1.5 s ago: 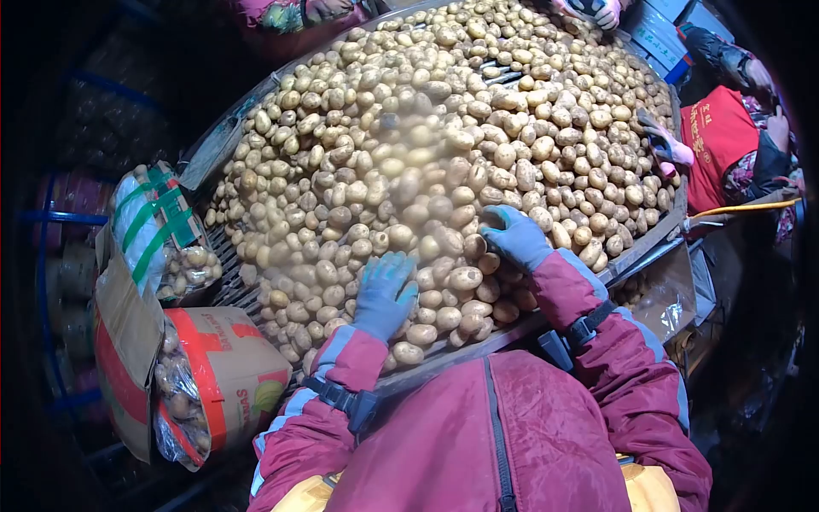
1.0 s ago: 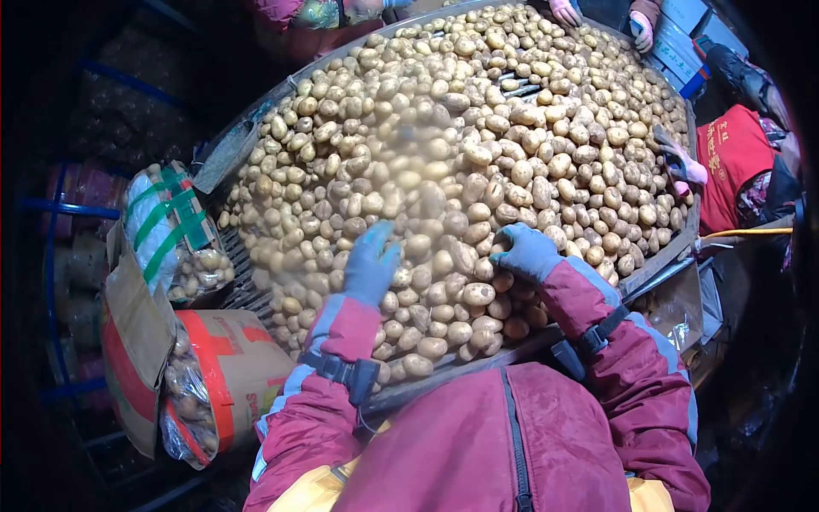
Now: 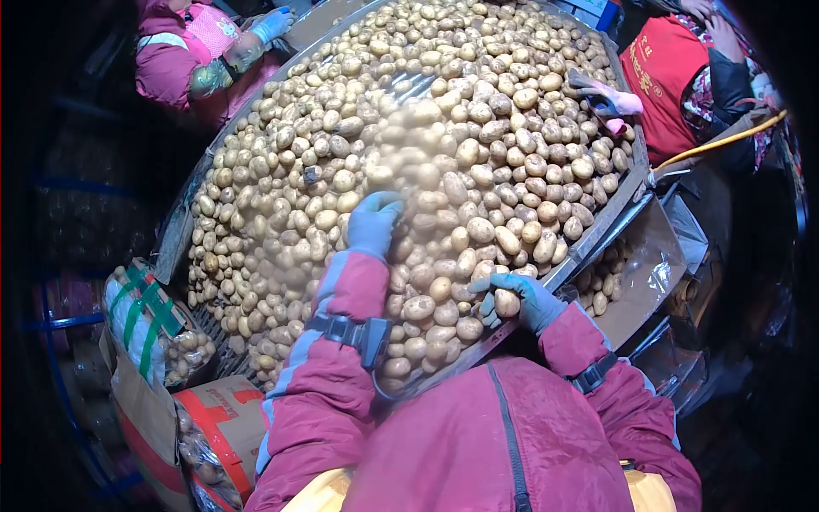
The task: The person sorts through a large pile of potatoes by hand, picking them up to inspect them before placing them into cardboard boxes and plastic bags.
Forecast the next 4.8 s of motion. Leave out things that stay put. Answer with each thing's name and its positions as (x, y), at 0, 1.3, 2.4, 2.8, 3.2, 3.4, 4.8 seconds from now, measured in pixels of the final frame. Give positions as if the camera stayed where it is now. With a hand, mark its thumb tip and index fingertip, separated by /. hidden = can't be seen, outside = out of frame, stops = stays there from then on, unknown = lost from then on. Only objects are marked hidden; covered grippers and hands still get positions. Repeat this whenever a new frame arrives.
oval yellow potato: (507, 302) (503, 301) (517, 314) (577, 303) (599, 294) hidden hidden
round brownish potato: hidden (404, 202) (491, 289) hidden hidden hidden hidden
left hand: (401, 203)/(402, 197) (410, 205)/(402, 199) (473, 274)/(476, 265) (400, 270)/(402, 257) (386, 293)/(380, 279) (382, 286)/(372, 268) (430, 113)/(403, 91)
right hand: (493, 284)/(474, 289) (487, 266)/(469, 288) (506, 280)/(486, 284) (577, 277)/(559, 277) (619, 264)/(611, 257) (608, 245)/(596, 245) (594, 193)/(601, 177)

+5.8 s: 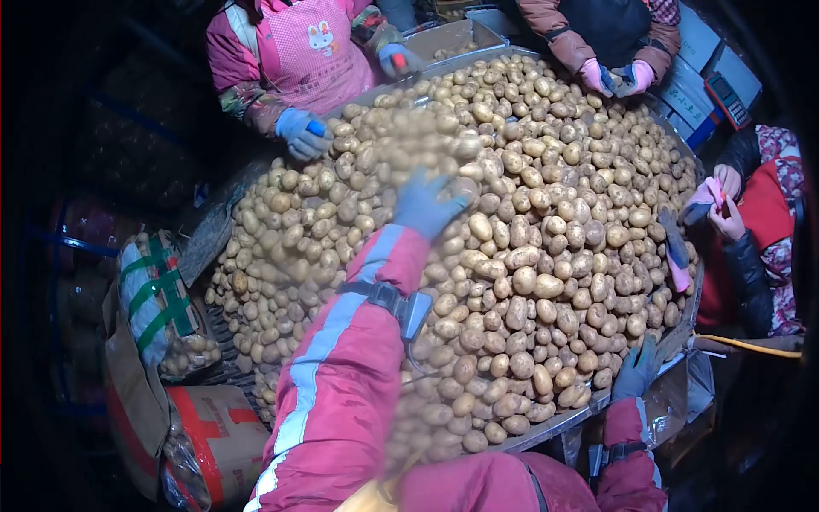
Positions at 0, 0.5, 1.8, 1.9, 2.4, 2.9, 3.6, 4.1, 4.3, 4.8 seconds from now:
large pale potato: hidden hidden (494, 271) (497, 295) (514, 400) (626, 448) hidden hidden hidden hidden
left hand: (467, 204)/(444, 176) (418, 245)/(409, 218) (494, 248)/(519, 251) (503, 284)/(521, 276) (542, 412)/(558, 398) (620, 445)/(625, 420) (309, 298)/(299, 281) (303, 227)/(283, 214) (305, 215)/(291, 201) (316, 208)/(317, 190)
right hand: (635, 352)/(651, 336) (635, 351)/(649, 335) (633, 351)/(648, 335) (632, 350)/(647, 335) (664, 376)/(661, 366) (674, 437)/(661, 429) (618, 348)/(638, 337) stops

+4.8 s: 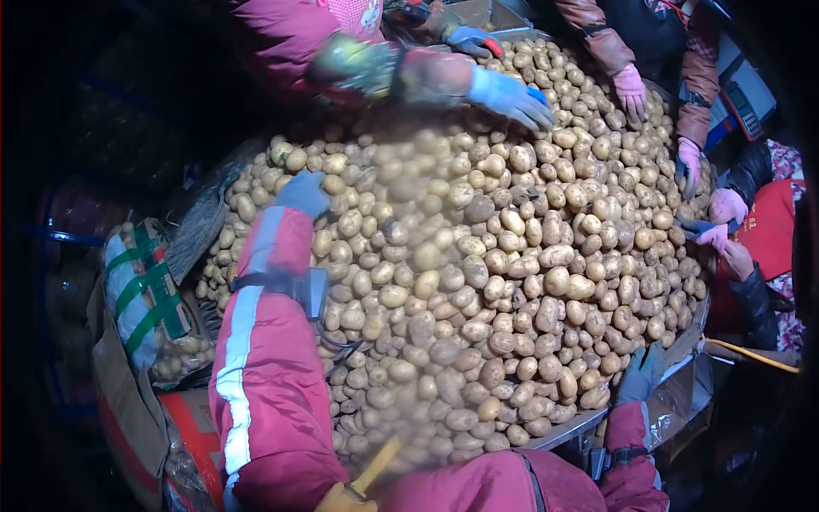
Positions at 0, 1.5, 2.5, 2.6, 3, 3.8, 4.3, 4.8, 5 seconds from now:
handful of blemished potatoes: hidden hidden hidden hidden hidden (508, 346) (575, 427) (617, 482) (616, 479)
left hand: (324, 193)/(325, 172) (434, 203)/(429, 197) (435, 209)/(424, 198) (435, 208)/(426, 195) (439, 215)/(435, 201) (527, 328)/(533, 306) (589, 411)/(597, 395) (638, 486)/(649, 461) (643, 492)/(654, 470)
right hand: (640, 352)/(658, 341) (639, 353)/(657, 341) (638, 352)/(659, 343) (638, 353)/(658, 343) (640, 353)/(654, 346) (639, 351)/(657, 342) (614, 403)/(594, 384) (646, 448)/(628, 438) (645, 462)/(633, 454)

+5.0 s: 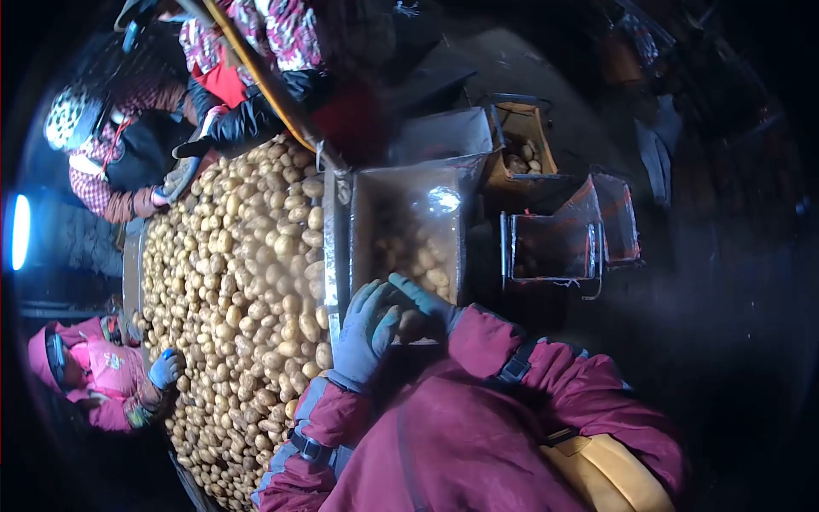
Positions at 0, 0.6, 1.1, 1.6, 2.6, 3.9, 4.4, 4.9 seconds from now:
handful of blemished potatoes: (409, 324) (584, 254) (571, 277) (566, 290) hidden hidden hidden hidden
left hand: (396, 314)/(383, 288) (404, 314)/(402, 301) (418, 314)/(416, 305) (419, 321)/(416, 312) (415, 324)/(412, 315) (219, 396)/(210, 395) (209, 398)/(196, 398) (214, 441)/(210, 452)
right hand: (405, 281)/(383, 298) (604, 223)/(576, 227) (592, 251)/(562, 255) (589, 264)/(562, 268) (591, 189)/(576, 190) (260, 349)/(272, 360) stops

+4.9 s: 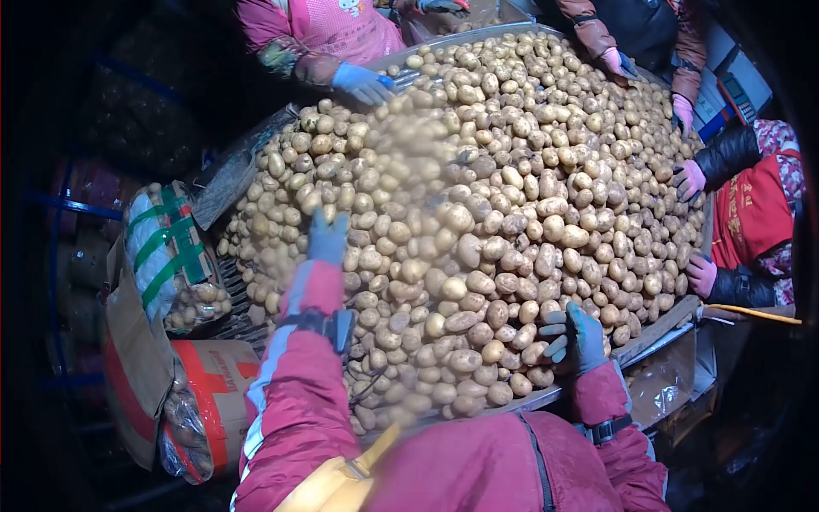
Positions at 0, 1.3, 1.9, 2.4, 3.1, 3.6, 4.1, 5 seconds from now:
large tan potato: hidden (353, 235) (430, 285) (591, 380) (633, 413) hidden hidden hidden
left hand: (350, 217)/(321, 207) (361, 234)/(351, 219) (403, 256)/(441, 255) (543, 334)/(551, 321) (584, 363)/(597, 331) (432, 329)/(427, 300) (525, 323)/(531, 304) (443, 326)/(442, 296)
right hand: (573, 304)/(553, 320) (573, 299)/(553, 318) (570, 304)/(548, 316) (605, 354)/(574, 352) (661, 380)/(653, 368) (576, 360)/(561, 353) (559, 364)/(547, 360) (579, 230)/(579, 215)

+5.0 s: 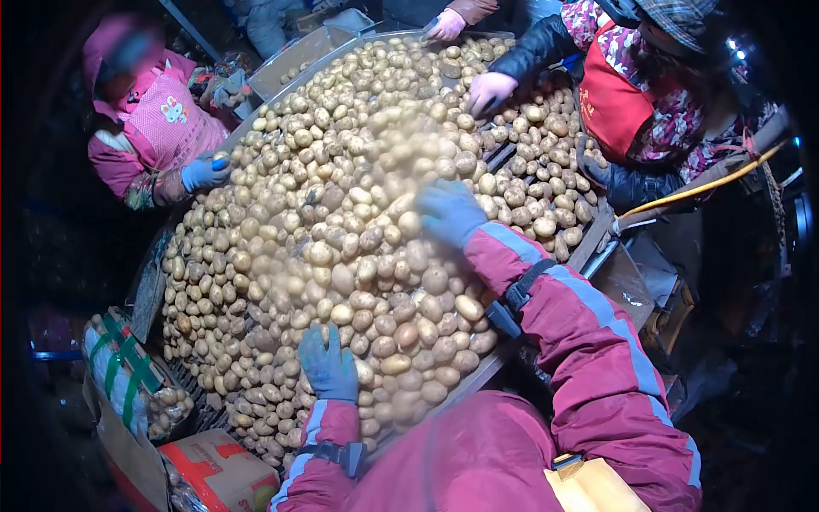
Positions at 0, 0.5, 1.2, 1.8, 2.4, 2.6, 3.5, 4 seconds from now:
right hand: (425, 216)/(421, 203) (506, 171)/(508, 160) (521, 209)/(522, 191) (478, 267)/(479, 250) (405, 239)/(395, 228) (441, 218)/(429, 209) (426, 294)/(414, 279) (391, 247)/(386, 233)

